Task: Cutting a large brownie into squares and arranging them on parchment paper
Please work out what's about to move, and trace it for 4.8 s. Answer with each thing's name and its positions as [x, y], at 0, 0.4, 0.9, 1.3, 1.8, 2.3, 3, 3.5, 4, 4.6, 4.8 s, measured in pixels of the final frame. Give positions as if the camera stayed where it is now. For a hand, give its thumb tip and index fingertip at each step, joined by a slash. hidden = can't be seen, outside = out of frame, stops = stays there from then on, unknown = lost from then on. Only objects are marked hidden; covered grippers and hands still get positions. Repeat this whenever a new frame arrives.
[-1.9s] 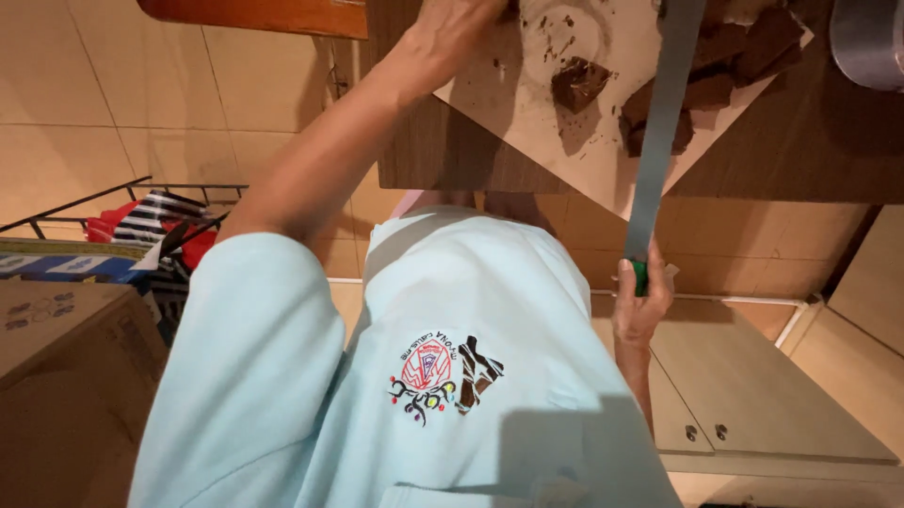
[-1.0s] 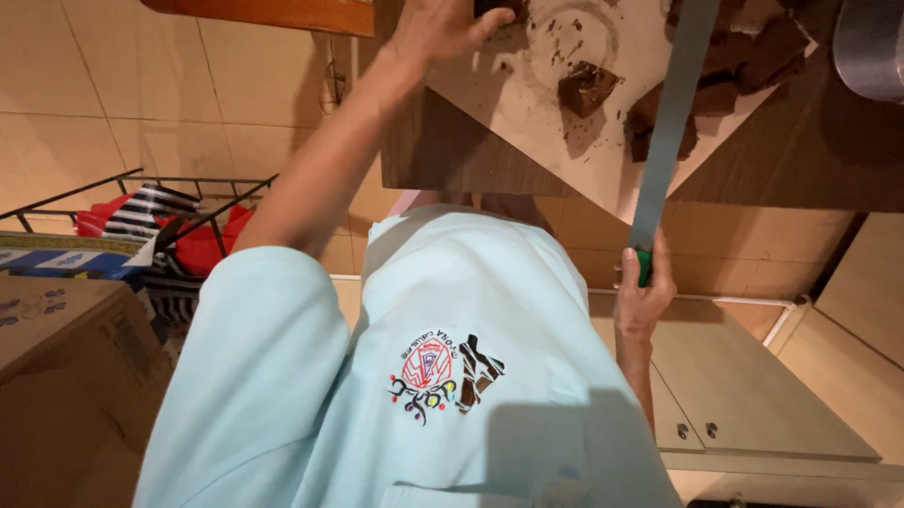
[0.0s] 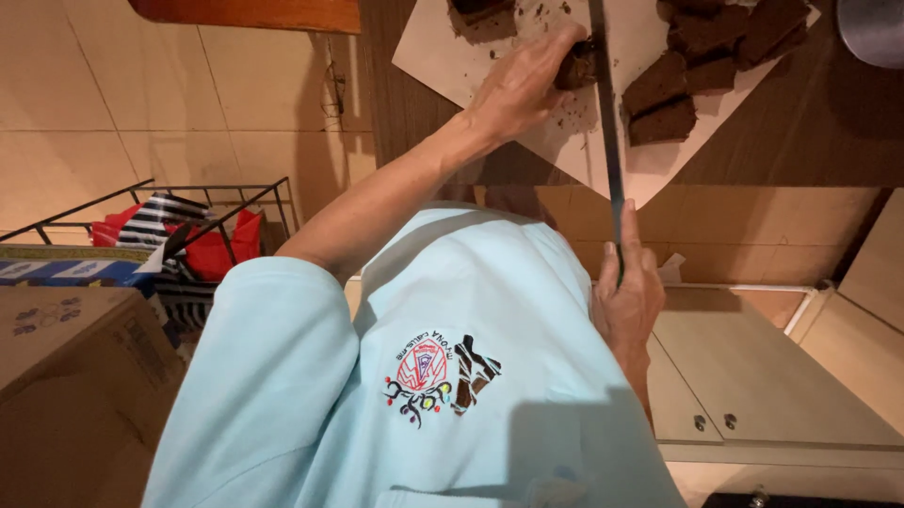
long knife with green handle: [609, 124] [605, 129] [602, 131] [603, 131] [603, 130] [604, 128] [602, 127] [598, 131] [589, 133] stops
brownie wedge: [576, 65] [579, 67] [583, 66] [586, 66] [586, 66] [586, 64] [586, 61] [587, 65] [589, 62] [602, 66] [601, 66]
left hand: [567, 91]/[583, 36] [546, 84]/[583, 40] [535, 71]/[570, 50] [535, 69]/[565, 58] [542, 74]/[567, 54] [544, 83]/[572, 48] [563, 82]/[577, 38] [547, 85]/[574, 45] [555, 90]/[573, 48] [589, 77]/[617, 33] [594, 78]/[614, 34]
right hand: [614, 248]/[631, 209] [609, 253]/[627, 213] [605, 267]/[625, 216] [604, 268]/[624, 219] [607, 265]/[628, 206] [611, 262]/[630, 201] [609, 265]/[627, 205] [604, 265]/[621, 207] [591, 247]/[608, 199] [585, 235]/[602, 193] [593, 247]/[608, 205]

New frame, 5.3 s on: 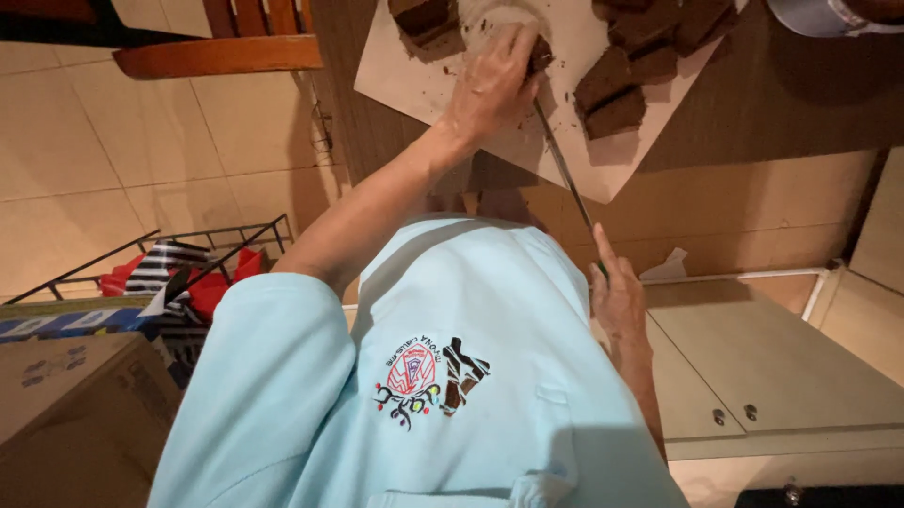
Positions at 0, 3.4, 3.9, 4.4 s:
long knife with green handle: [557, 152] outside [740, 9] [733, 25]
brownie wedge: [538, 54] outside stops
left hand: [539, 71]/[537, 30] outside unknown
right hand: [595, 268]/[602, 229] [672, 111]/[691, 122] [666, 115]/[692, 100] [688, 113]/[726, 97]

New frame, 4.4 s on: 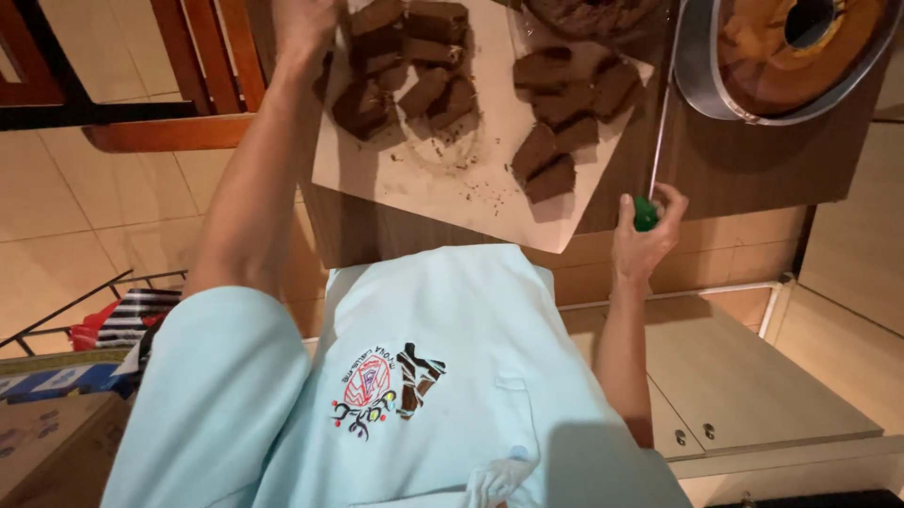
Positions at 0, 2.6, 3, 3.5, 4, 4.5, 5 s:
long knife with green handle: [661, 124] hidden hidden hidden hidden outside outside
single brownie slice: [542, 68] [542, 68] [525, 61] [511, 69] [444, 140] [440, 170] [440, 170]
stacked brownie slices: [377, 35] [377, 35] [377, 35] [377, 35] [377, 35] [377, 35] [279, 40]
left hand: outside [426, 58]/[445, 39] [518, 83]/[509, 35] [501, 79]/[492, 41] [434, 162]/[418, 130] [374, 121]/[345, 91] [352, 81]/[298, 42]
right hand: [628, 195]/[658, 185] [550, 109]/[595, 74] [526, 114]/[568, 67] [520, 113]/[565, 62] [493, 84]/[511, 29] [412, 53]/outside [345, 56]/[300, 3]

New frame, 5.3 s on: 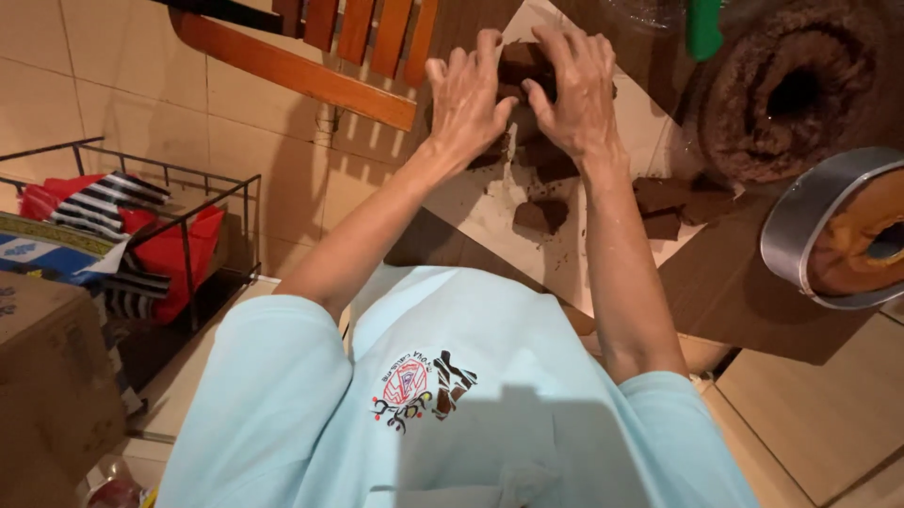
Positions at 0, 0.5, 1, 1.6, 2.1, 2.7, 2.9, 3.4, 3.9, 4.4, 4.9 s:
thick cut brownie chunk: [483, 138] [483, 138] [483, 138] [492, 106] [498, 99] stops
brownie wedge: [544, 155] [544, 155] [544, 155] [544, 155] [544, 155] [544, 155] [544, 155] [560, 156] [521, 172] [477, 150] [472, 143]
left hand: [511, 92]/[498, 43] [506, 73]/[492, 14] [487, 172]/[445, 122] [470, 136]/[470, 75] [513, 136]/[507, 96] [511, 132]/[498, 101] [521, 170]/[509, 145] [543, 172]/[540, 139] [496, 187]/[505, 167] [457, 161]/[460, 143] [459, 151]/[460, 114]
right hand: [530, 78]/[536, 30] [531, 65]/[549, 13] [513, 134]/[528, 89] [491, 138]/[523, 88] [611, 118]/[644, 89] [623, 116]/[660, 82] [611, 150]/[627, 133] [582, 195]/[604, 149] [525, 204]/[558, 152] [467, 188]/[514, 141] [456, 175]/[517, 133]

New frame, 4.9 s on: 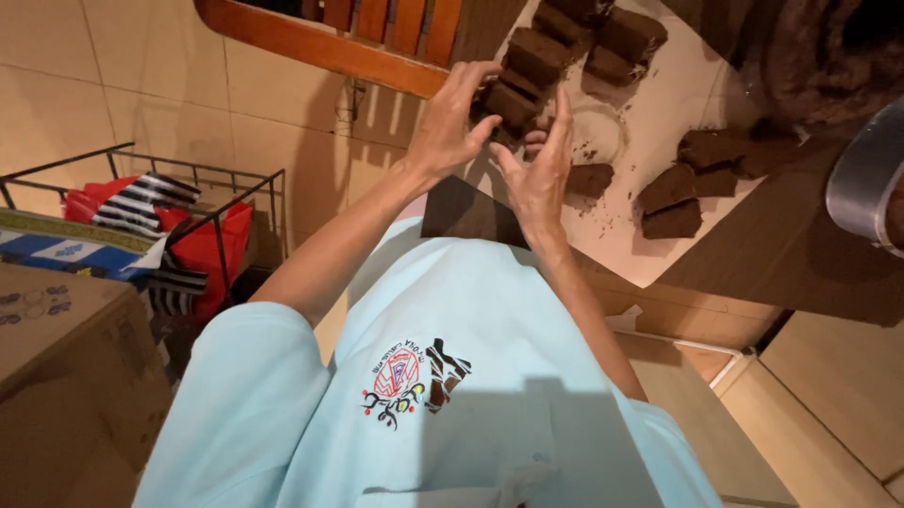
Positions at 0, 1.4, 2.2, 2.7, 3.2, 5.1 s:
stacked brownie slices: [566, 18] [566, 18] [566, 18] [566, 18] [566, 18] outside
stacked brownie slices: [624, 48] [648, 55] [476, 156] [482, 143] stops
left hand: [498, 113]/[500, 71] [612, 83]/[645, 30] [477, 191]/[465, 146] [480, 176]/[461, 138] [484, 176]/[448, 127] outside
right hand: [495, 140]/[562, 87] [647, 59]/[681, 23] [478, 169]/[527, 126] [481, 160]/[538, 122] [541, 121]/[573, 98] [607, 4]/outside

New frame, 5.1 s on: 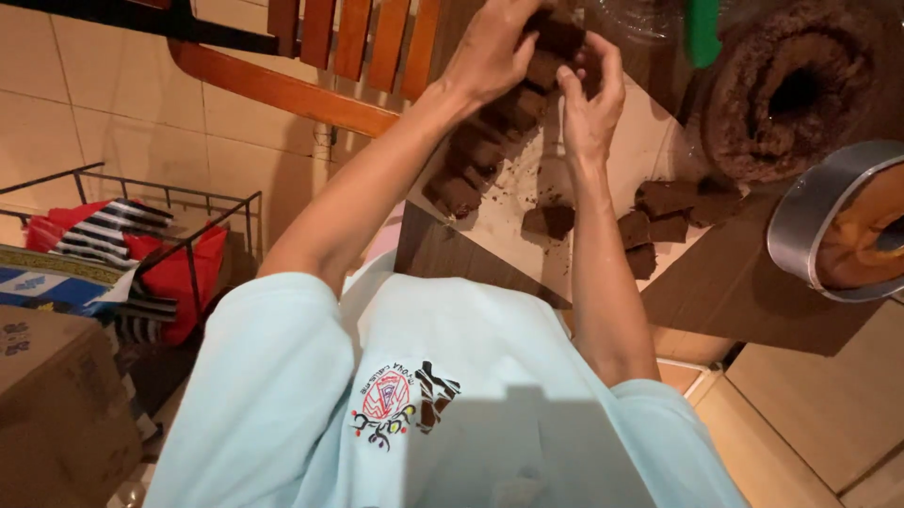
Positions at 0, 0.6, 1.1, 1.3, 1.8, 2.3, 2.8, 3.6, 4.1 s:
stacked brownie slices: [554, 45] [549, 51] [544, 66] [544, 66] [544, 66] hidden hidden hidden hidden
left hand: [535, 29]/outside [529, 46]/[541, 7] [454, 137]/[450, 109] [465, 143]/[463, 115] [452, 151]/[452, 124] [448, 162]/[445, 126] [448, 178]/[441, 143] [438, 211]/[426, 167] [466, 205]/[468, 173]
right hand: [567, 69]/[584, 35] [566, 87]/[585, 51] [487, 163]/[506, 169] [487, 162]/[505, 156] [476, 181]/[496, 194] [488, 182]/[499, 183] [477, 192]/[477, 200] [462, 214]/[488, 196] [552, 244]/[562, 198]

